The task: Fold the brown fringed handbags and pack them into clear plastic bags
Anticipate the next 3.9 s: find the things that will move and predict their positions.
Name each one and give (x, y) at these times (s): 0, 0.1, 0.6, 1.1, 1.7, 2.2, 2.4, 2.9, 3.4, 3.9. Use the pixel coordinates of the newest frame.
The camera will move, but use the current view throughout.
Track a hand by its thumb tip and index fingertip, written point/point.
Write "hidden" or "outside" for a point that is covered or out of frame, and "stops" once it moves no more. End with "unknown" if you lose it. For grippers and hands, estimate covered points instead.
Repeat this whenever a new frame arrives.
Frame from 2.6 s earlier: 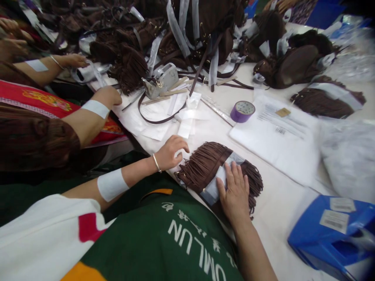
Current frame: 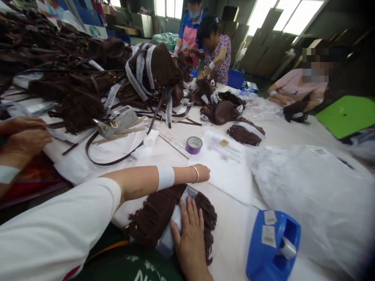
clear plastic bag with barcode: (224, 164) (224, 164) (226, 165) (225, 164) (224, 163) (197, 153) (219, 166) (215, 160) (217, 174) (208, 171)
left hand: (205, 178)/(204, 178) (205, 177)/(204, 178) (204, 175)/(203, 177) (206, 172)/(204, 170) (211, 179)/(208, 177) (80, 110)/(70, 93) (172, 149)/(172, 142) (172, 163)/(179, 155) (182, 174)/(182, 172) (170, 184)/(172, 181)
right hand: (173, 224)/(181, 202) (173, 224)/(181, 202) (175, 223)/(182, 202) (175, 222)/(181, 202) (207, 194)/(211, 178) (198, 155)/(196, 153) (219, 187)/(218, 186) (245, 214)/(247, 208) (222, 199)/(215, 198) (218, 215)/(215, 208)

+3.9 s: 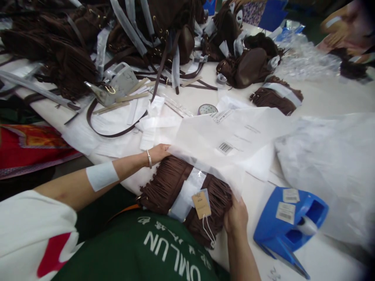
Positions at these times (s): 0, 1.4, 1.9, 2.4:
brown fringed handbag: (187, 197) (184, 202) (180, 206) (201, 198)
clear plastic bag with barcode: (221, 144) (187, 194) (179, 214) (196, 212)
right hand: (231, 190)/(226, 183) (221, 241)/(217, 227) (216, 272)/(213, 254) (224, 266)/(217, 253)

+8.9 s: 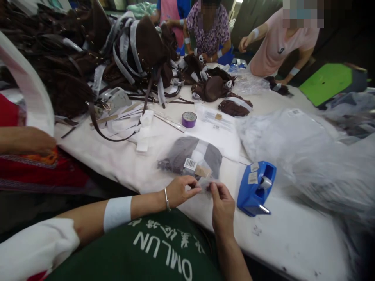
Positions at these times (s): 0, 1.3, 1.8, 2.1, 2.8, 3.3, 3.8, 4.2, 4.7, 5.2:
brown fringed handbag: (193, 158) (191, 158) (190, 166) (190, 166) (190, 166) (190, 166) (188, 169) (187, 170) (188, 172) (186, 174)
clear plastic bag with barcode: (193, 165) (189, 171) (190, 178) (190, 175) (188, 177) (185, 186) (181, 183) (186, 184) (186, 177) (186, 178)
left hand: (200, 189)/(198, 190) (152, 189)/(170, 183) (141, 200)/(165, 192) (158, 193)/(169, 195) (154, 183)/(161, 181) (144, 186)/(146, 191) (152, 179)/(148, 182) (164, 207)/(166, 200) (164, 198)/(174, 192) (166, 197)/(176, 193)
right hand: (213, 186)/(209, 184) (180, 174)/(184, 163) (189, 225)/(183, 214) (194, 206)/(187, 193) (219, 215)/(208, 204) (225, 218)/(212, 210) (183, 184)/(186, 167) (199, 205)/(196, 192) (179, 193)/(174, 181) (180, 189)/(177, 185)

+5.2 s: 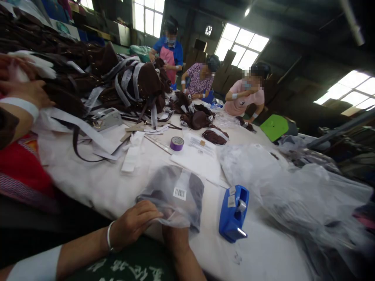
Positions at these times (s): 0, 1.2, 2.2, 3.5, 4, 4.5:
brown fringed handbag: (175, 195) (175, 192) (173, 180) stops
clear plastic bag with barcode: (175, 199) (169, 214) (170, 194) (172, 200) (175, 202) (172, 200)
left hand: (154, 219)/(165, 215) (142, 202)/(141, 199) (193, 213)/(189, 209) (165, 204)/(167, 205) (152, 232)/(162, 209) (122, 222)/(151, 210)
right hand: (166, 212)/(164, 208) (192, 197)/(202, 181) (158, 241)/(156, 229) (156, 220)/(157, 223) (168, 196)/(173, 187) (174, 230)/(175, 217)

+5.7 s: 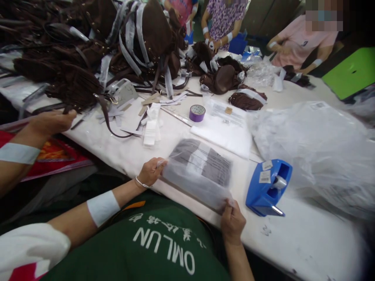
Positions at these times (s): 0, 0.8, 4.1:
brown fringed handbag: (198, 168) (201, 168) (198, 176)
left hand: (165, 163)/(166, 164) (201, 171)/(195, 170) (182, 161)/(183, 160)
right hand: (228, 202)/(224, 200) (293, 226)/(285, 220) (204, 158)/(208, 156)

